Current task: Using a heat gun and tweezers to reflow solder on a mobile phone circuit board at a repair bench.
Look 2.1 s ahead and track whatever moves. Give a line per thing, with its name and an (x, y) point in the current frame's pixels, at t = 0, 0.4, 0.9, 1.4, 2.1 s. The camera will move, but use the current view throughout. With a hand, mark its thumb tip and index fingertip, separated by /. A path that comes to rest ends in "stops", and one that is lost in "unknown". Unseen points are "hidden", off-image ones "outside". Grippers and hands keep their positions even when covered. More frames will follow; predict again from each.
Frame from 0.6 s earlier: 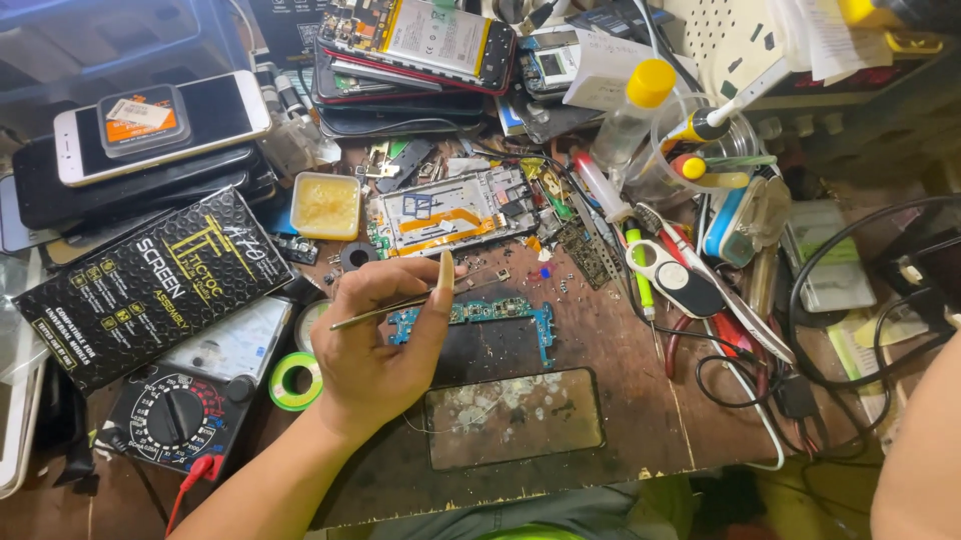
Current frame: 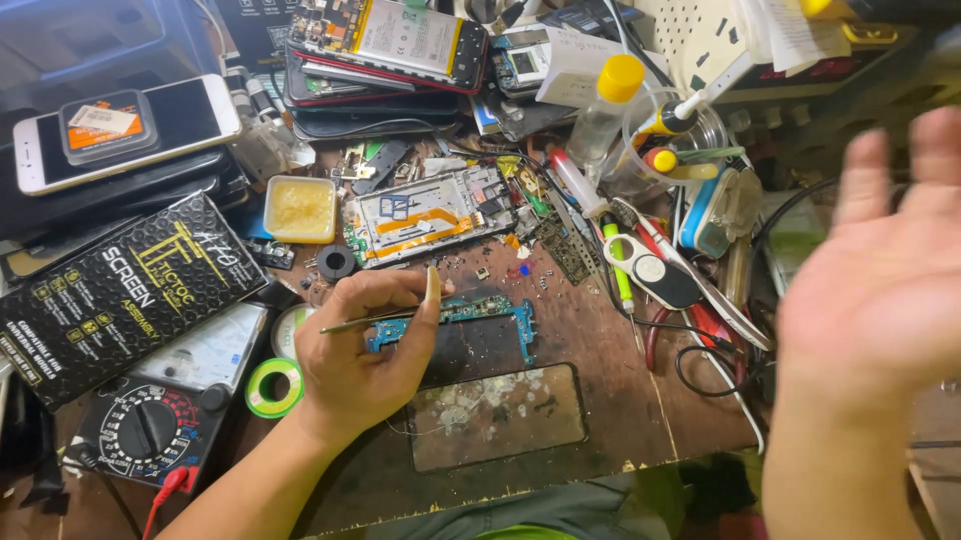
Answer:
metal tweezers: (390, 315) (395, 319) (403, 331) (406, 331) (415, 333)
left hand: (431, 298)/(412, 293) (432, 297)/(406, 293) (440, 313)/(417, 314) stops
right hand: outside (515, 292)/(514, 270) (528, 267)/(536, 248) (550, 266)/(552, 249) (547, 264)/(552, 248)

